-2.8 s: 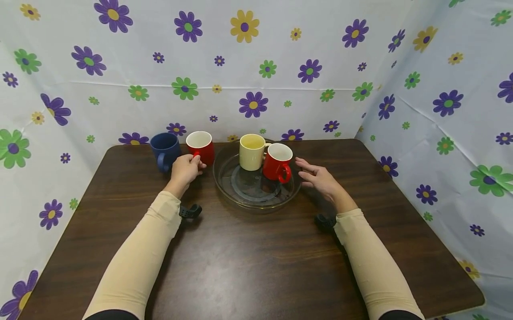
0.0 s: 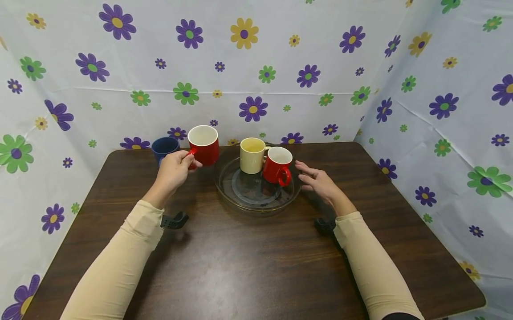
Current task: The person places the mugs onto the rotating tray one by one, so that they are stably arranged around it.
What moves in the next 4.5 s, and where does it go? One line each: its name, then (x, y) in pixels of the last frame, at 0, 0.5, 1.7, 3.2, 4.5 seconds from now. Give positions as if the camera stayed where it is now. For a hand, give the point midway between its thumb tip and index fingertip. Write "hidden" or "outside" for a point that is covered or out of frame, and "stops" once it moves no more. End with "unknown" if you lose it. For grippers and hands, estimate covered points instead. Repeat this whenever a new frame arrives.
red mug with white inside: (204, 144) (209, 148) (222, 156) (250, 174) (260, 180)
left hand: (194, 159) (196, 162) (208, 171) (231, 185) (243, 186)

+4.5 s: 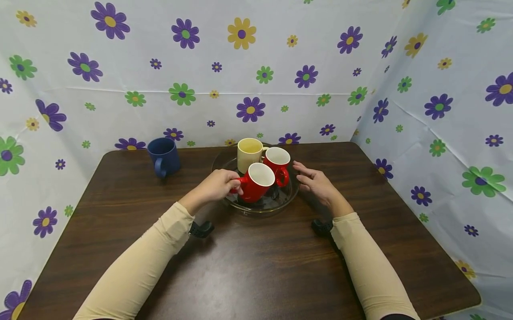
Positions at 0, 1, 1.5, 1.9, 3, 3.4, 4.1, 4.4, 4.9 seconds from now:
left hand: (241, 188) (235, 183) (235, 183) (237, 184) (243, 184) (243, 184) (243, 182) (243, 183) (241, 178)

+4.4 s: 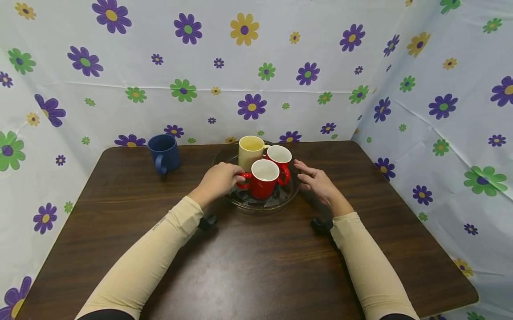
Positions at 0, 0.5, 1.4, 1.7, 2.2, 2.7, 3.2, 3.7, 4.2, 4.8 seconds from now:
left hand: (245, 180) (243, 175) (144, 156) (148, 161) (160, 164) stops

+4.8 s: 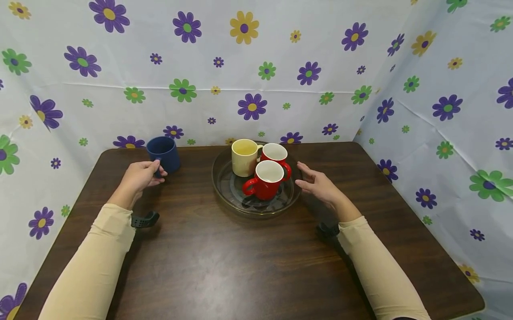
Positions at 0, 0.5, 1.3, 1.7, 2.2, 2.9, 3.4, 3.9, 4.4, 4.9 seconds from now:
right hand: (296, 173) (297, 172) (297, 167) (296, 166) (295, 163) (296, 160) (300, 172) (299, 174) (298, 170) (297, 166)

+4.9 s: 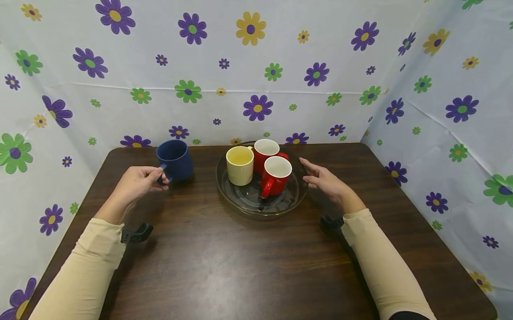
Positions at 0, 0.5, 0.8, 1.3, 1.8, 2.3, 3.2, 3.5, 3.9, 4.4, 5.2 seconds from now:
right hand: (302, 168) (301, 165) (300, 163) (290, 156) (275, 165) (277, 167) (287, 167) (287, 165) (287, 165) (294, 157) (303, 173)

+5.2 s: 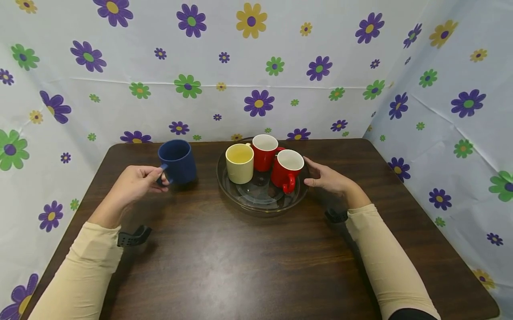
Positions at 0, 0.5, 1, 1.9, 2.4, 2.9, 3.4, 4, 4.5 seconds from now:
dark blue mug: (177, 162) (179, 158) (187, 154) (218, 158) (232, 163) (249, 168) (261, 174) (266, 177) (268, 181)
left hand: (162, 175) (162, 173) (166, 172) (194, 173) (207, 178) (225, 183) (237, 187) (245, 188) (249, 190)

